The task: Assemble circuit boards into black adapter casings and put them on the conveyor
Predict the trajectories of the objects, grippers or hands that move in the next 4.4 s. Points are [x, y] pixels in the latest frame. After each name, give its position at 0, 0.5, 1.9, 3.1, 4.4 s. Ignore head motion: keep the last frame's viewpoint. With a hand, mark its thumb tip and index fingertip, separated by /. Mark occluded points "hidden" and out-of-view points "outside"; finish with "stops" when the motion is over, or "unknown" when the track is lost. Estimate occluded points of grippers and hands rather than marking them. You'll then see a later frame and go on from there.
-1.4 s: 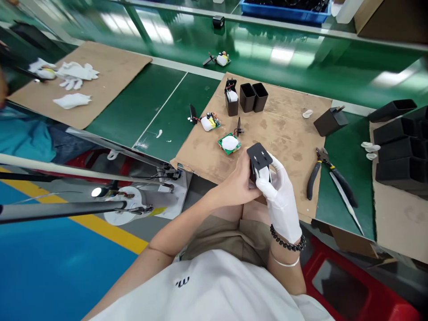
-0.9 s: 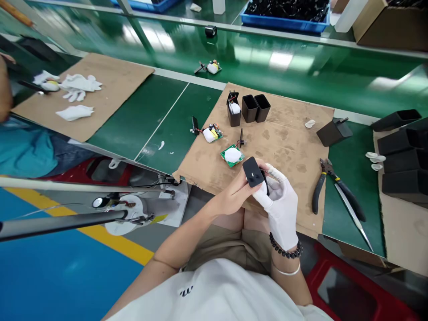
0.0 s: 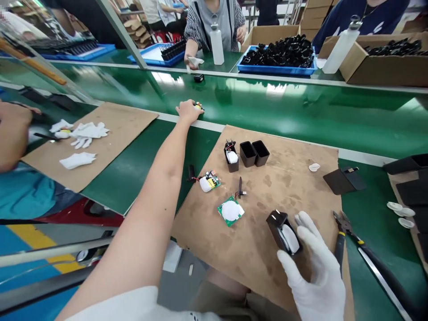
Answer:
black adapter with circuit board and plug cap: [284, 233] [293, 258] [304, 271] outside [315, 273]
green circuit board with white pad and plug cap: [198, 107] hidden [268, 218] stops
right hand: [281, 248]/[293, 224] [298, 276]/[294, 258] [310, 295]/[329, 264] outside [304, 268]/[305, 257]

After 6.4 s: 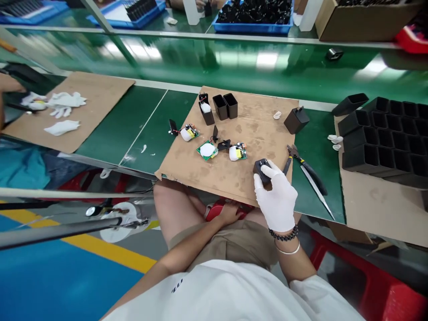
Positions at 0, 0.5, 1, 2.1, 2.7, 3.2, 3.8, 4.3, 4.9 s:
black adapter with circuit board and plug cap: [263, 171] [256, 155] [247, 158] hidden [205, 63] stops
green circuit board with white pad and plug cap: [237, 152] [237, 152] [237, 152] [237, 152] [257, 144] [254, 172] [253, 174] [223, 178] [195, 176]
black adapter casing: [220, 107] [220, 107] [220, 107] [220, 107] [220, 107] [224, 102] [237, 176] [208, 176] [197, 175]
left hand: [243, 212]/[242, 204] [245, 213]/[244, 207] [242, 215]/[242, 208] [242, 214]/[242, 208] [194, 147]/[206, 148] [227, 107]/[223, 98] [239, 191]/[238, 166] [216, 194]/[203, 164] [200, 172]/[188, 167]
right hand: [258, 175]/[259, 165] [278, 161]/[277, 154] [270, 166]/[269, 149] [237, 94]/[241, 84] [249, 154]/[249, 149] [272, 167]/[263, 159] [258, 181]/[268, 162] [223, 194]/[247, 165] [190, 193]/[219, 172]

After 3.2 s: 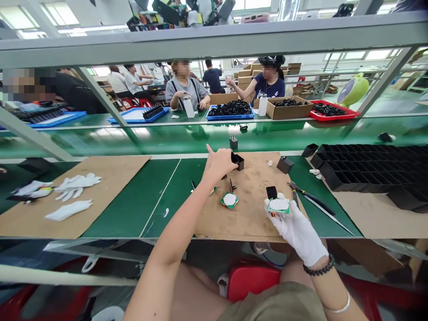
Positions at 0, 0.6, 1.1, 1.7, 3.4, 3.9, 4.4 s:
green circuit board with white pad and plug cap: [279, 205] [282, 205] [275, 208] [256, 212] hidden [245, 215] [266, 207]
black adapter casing: [233, 160] [262, 215] [245, 218] [239, 219] [239, 218] [244, 215] [261, 209]
left hand: [236, 163]/[232, 158] [269, 229]/[260, 206] [259, 233]/[239, 209] [240, 216]/[233, 212] [239, 222]/[237, 216] [248, 217]/[241, 215] [255, 218]/[262, 204]
right hand: [291, 198]/[279, 195] [289, 209]/[287, 195] [281, 219]/[287, 196] [256, 227]/[273, 204] unknown

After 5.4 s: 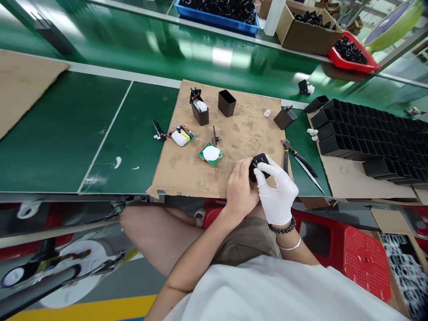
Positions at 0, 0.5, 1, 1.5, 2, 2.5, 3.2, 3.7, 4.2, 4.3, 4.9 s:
black adapter casing: [259, 168] [256, 166] [251, 166] [256, 167] [251, 169] [253, 168] [264, 142] [265, 82] [255, 75] [253, 73] [242, 63]
green circuit board with white pad and plug cap: [307, 87] [307, 87] [307, 87] [307, 87] [307, 87] [307, 87] [307, 87] [307, 87] [307, 87] [207, 38] [259, 114]
left hand: [255, 177]/[255, 159] [253, 180]/[255, 159] [255, 179]/[255, 160] [255, 181]/[249, 165] [238, 178]/[243, 161] [247, 179]/[251, 159] [243, 178]/[245, 163] [249, 178]/[250, 167] [248, 180]/[251, 169] [248, 180]/[252, 170] [249, 177]/[254, 176]
right hand: [258, 170]/[258, 163] [259, 171]/[259, 157] [261, 172]/[257, 164] [262, 174]/[267, 164] [256, 178]/[255, 170] [255, 176]/[255, 168] [274, 149]/[265, 143] [270, 95]/[279, 90] [235, 61]/[242, 55] [219, 65]/[224, 59] [256, 121]/[253, 121]

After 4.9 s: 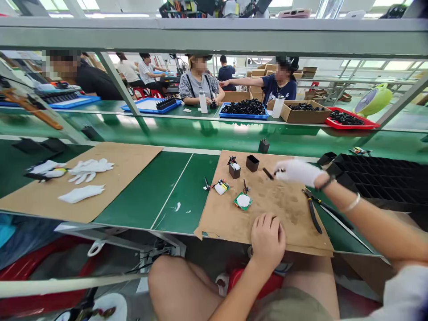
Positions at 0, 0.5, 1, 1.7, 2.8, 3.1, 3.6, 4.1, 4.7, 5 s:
black adapter casing: [252, 162] [256, 162] [275, 212] [275, 222] [268, 221] [265, 219] [265, 220] [264, 220] [260, 218] [260, 216]
green circuit board with white pad and plug cap: [278, 173] [295, 200] [305, 203] [300, 211] [284, 227] [273, 229] [268, 227] [266, 225] [262, 224] [262, 225]
left hand: [276, 226]/[281, 224] [263, 167]/[258, 156] [284, 224]/[276, 194] [290, 236]/[274, 202] [265, 225]/[265, 215] [268, 226]/[264, 216] [270, 226]/[262, 217] [270, 226]/[264, 218] [263, 221]/[260, 217] [265, 219]/[261, 217]
right hand: [275, 176]/[273, 175] [292, 205]/[277, 198] [292, 206]/[287, 201] [307, 221]/[315, 206] [283, 240]/[317, 233] [272, 243]/[300, 233] [269, 241]/[291, 230] [267, 242]/[287, 230] [263, 239]/[273, 228] [266, 235]/[271, 220]

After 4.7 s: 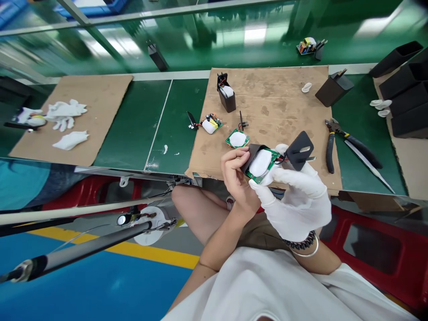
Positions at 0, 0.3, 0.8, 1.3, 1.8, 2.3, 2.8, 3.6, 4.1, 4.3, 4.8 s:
black adapter casing: [253, 159] [254, 157] [253, 158] [256, 158] [251, 156] [243, 157] [242, 153] [251, 164] [253, 164] [259, 165] [262, 166]
green circuit board with white pad and plug cap: [262, 163] [262, 163] [266, 167] [267, 165] [261, 160] [250, 158] [250, 153] [257, 167] [268, 174] [274, 178] [273, 177]
green circuit board with white pad and plug cap: [308, 46] [308, 46] [308, 46] [308, 46] [308, 46] [308, 46] [240, 53] [283, 108] stops
left hand: [255, 162]/[252, 158] [258, 161]/[255, 158] [261, 161]/[252, 158] [260, 164]/[256, 158] [257, 160]/[253, 155] [247, 160]/[238, 154] [244, 158]/[239, 151] [259, 171]/[250, 164] [258, 165]/[249, 159] [260, 173]/[257, 162] [266, 179]/[262, 165]
right hand: [254, 181]/[265, 173] [258, 179]/[262, 163] [257, 185]/[277, 170] [261, 180]/[269, 166] [256, 172]/[259, 161] [262, 87]/[269, 87] [239, 56]/[246, 47] [249, 185]/[263, 159] unknown

